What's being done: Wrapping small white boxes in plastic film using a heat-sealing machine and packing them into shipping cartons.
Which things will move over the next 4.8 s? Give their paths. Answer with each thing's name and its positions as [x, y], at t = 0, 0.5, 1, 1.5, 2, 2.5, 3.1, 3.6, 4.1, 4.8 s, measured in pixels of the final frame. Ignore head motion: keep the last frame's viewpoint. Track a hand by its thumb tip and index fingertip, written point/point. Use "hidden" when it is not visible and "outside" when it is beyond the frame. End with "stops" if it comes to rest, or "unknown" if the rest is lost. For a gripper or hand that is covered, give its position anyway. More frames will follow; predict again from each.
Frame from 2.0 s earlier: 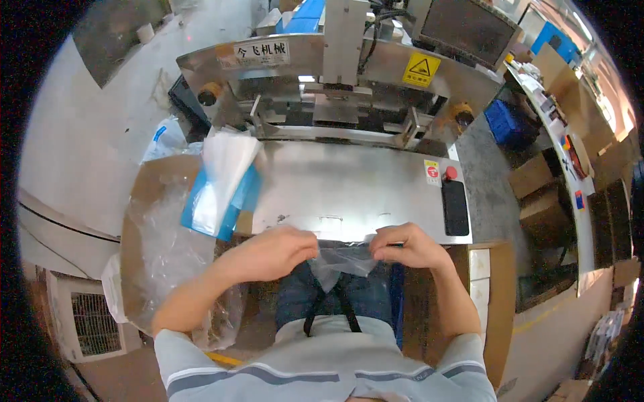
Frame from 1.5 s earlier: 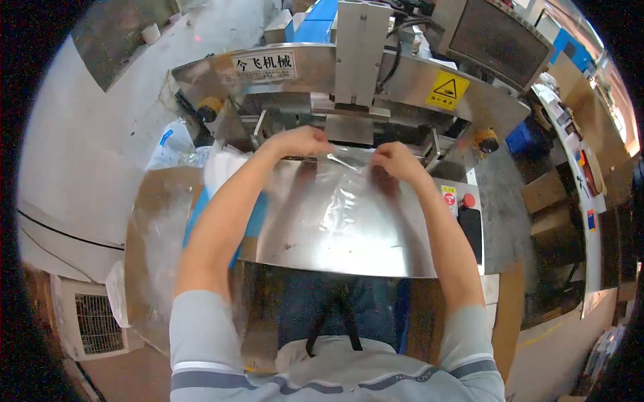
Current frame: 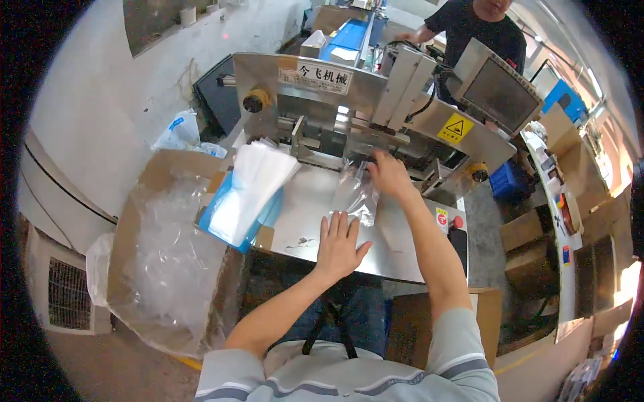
clear plastic bag: [355, 193] [361, 183] [340, 225] [356, 231] [335, 267] [243, 249] hidden hidden hidden hidden
white napkin stack: hidden hidden [365, 204] [367, 205] [364, 238] [397, 248] [373, 279] [419, 298] [426, 301] [382, 214]
left hand: [371, 244]/[357, 220] [364, 239]/[342, 210] [296, 213]/[303, 200] [365, 204]/[342, 206] [359, 242]/[354, 220] [234, 222]/[239, 213] [316, 242]/[357, 242] [376, 240]/[411, 252] [398, 266]/[396, 227] [384, 225]/[351, 178]
right hand: [373, 167]/[378, 152] [375, 151]/[381, 145] [402, 207]/[409, 190] [382, 212]/[386, 199] [418, 217]/[395, 209] [421, 252]/[418, 233] [393, 272]/[400, 233] [437, 301]/[455, 252] [439, 299]/[470, 251] [391, 224]/[418, 191]

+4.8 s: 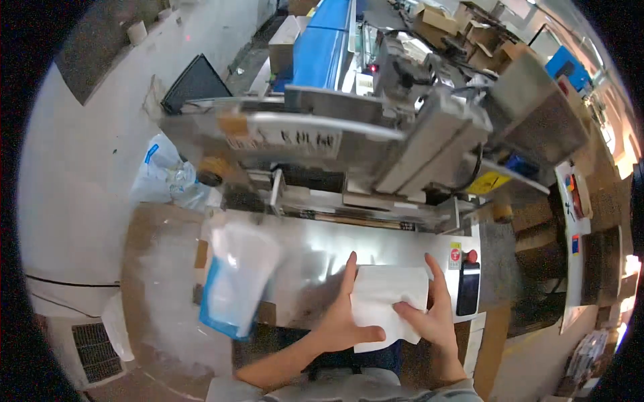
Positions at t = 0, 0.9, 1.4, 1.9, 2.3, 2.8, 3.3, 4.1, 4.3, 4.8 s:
white napkin stack: [389, 304] [335, 187] outside outside [332, 44] [325, 41] stops
white napkin stack: hidden [460, 111] [460, 111] [460, 111] [460, 111] [460, 111] [460, 111] [442, 123] [442, 121] [558, 170]
left hand: [391, 332]/[352, 257] [244, 128]/[271, 78] outside [246, 109]/[230, 85] [241, 118]/[232, 99] [233, 128]/[223, 105] [237, 106]/[228, 115] [190, 129]/[181, 141] [176, 131]/[168, 143] [186, 101]/[175, 111]
right hand: [399, 306]/[431, 257] [490, 124]/[483, 104] outside outside [338, 47]/[342, 51] [315, 23]/[324, 19] unknown

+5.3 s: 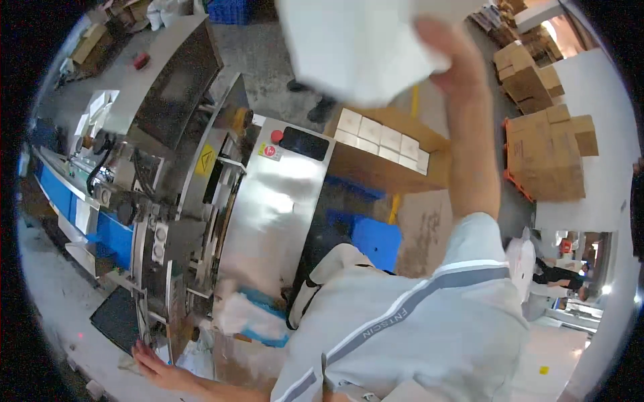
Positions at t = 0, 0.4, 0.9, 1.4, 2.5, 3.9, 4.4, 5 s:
white napkin stack: [357, 45] [209, 317] [197, 349] [136, 397] [105, 236] [106, 243] stops
left hand: [144, 353]/[139, 343] [180, 356]/[184, 306] [206, 350]/[174, 339] [137, 379]/[117, 363] [171, 327]/[156, 332] [207, 365]/[203, 368] [237, 333]/[233, 332] [321, 294]/[315, 292]
right hand: [431, 26]/[411, 17] [235, 326]/[202, 286] [215, 335]/[185, 298] [122, 342]/[109, 310] [110, 227]/[111, 221] [68, 337]/[66, 320] [284, 273]/[270, 273] [324, 280]/[317, 277]

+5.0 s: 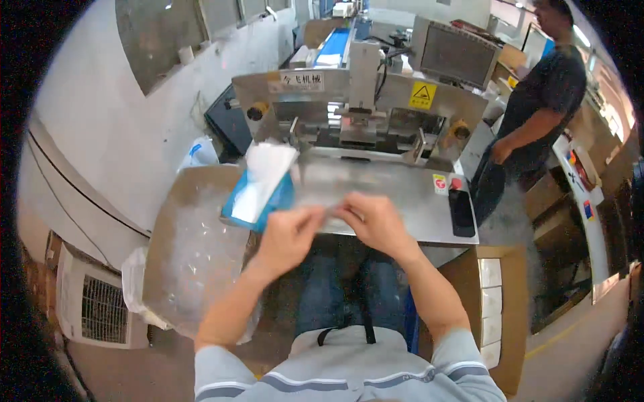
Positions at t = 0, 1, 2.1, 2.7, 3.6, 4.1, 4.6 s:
white napkin stack: [318, 69] [318, 69] [318, 69] [318, 69] [318, 69] [365, 192] [363, 212]
clear plastic bag: [328, 215] [357, 227] [352, 157] [348, 162] [346, 207] [345, 223] [353, 239]
left hand: [316, 216]/[318, 212] [343, 224]/[339, 222] [361, 189]/[353, 173] [366, 209]/[352, 191] [335, 200]/[309, 184] [355, 181]/[340, 188] [356, 200]/[344, 186]
right hand: [340, 214]/[346, 199] [383, 231]/[383, 229] [360, 154]/[361, 137] [361, 151]/[362, 136] [364, 139]/[369, 132] [379, 183]/[377, 178] [394, 189]/[384, 184]

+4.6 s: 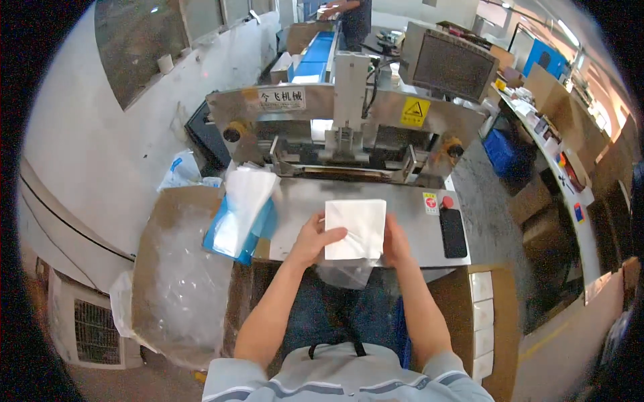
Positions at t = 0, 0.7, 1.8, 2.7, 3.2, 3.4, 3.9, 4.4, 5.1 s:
white napkin stack: [354, 229] [349, 228] [351, 233] [384, 224] [362, 251] [358, 262] [440, 227] [461, 220] [461, 220]
clear plastic bag: [345, 272] [351, 279] [353, 279] [268, 285] hidden hidden hidden hidden hidden
left hand: [348, 230]/[334, 212] [331, 232]/[338, 224] [342, 238]/[336, 224] [247, 257]/[246, 231] [221, 250]/[236, 245] [297, 238]/[333, 234] [409, 237]/[390, 219] [225, 188]/[211, 180] [300, 224]/[303, 213]
right hand: [387, 214]/[377, 207] [383, 247]/[381, 223] [404, 238]/[399, 218] [406, 224]/[404, 217] [396, 248]/[389, 233] [380, 256]/[384, 225] [457, 225]/[456, 212] [494, 217]/[500, 211] [360, 227]/[369, 199]

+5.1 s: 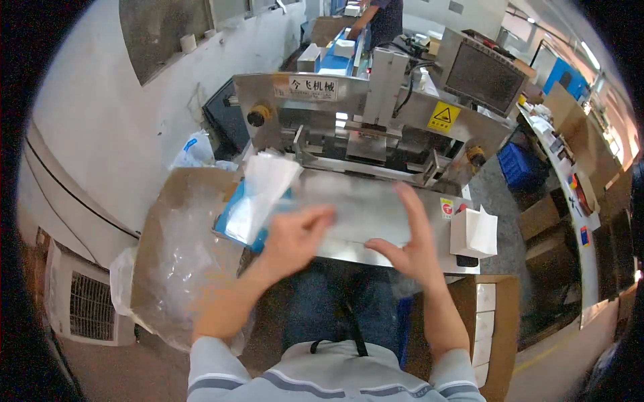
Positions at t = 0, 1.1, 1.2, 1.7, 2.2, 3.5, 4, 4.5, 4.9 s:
white napkin stack: [332, 72] [332, 72] [332, 72] [332, 72] [332, 72] [332, 72] [364, 209] [356, 224] [358, 234]
clear plastic bag: [317, 216] [371, 256] [373, 235] [369, 172] [363, 186] [355, 228] [356, 237] [358, 261] [361, 273]
left hand: [326, 218]/[330, 206] [350, 250]/[344, 248] [353, 228]/[347, 226] [365, 155]/[353, 157] [379, 236]/[366, 212] [349, 237]/[325, 210] [363, 200]/[340, 196] [358, 224]/[354, 207] [357, 238]/[358, 223]
right hand: [387, 228]/[400, 201] [399, 261]/[399, 257] [400, 236]/[400, 234] [394, 161]/[395, 164] [376, 175]/[377, 155] [378, 158]/[385, 145] [389, 207]/[391, 199] [404, 219]/[399, 210] [399, 243]/[399, 220]

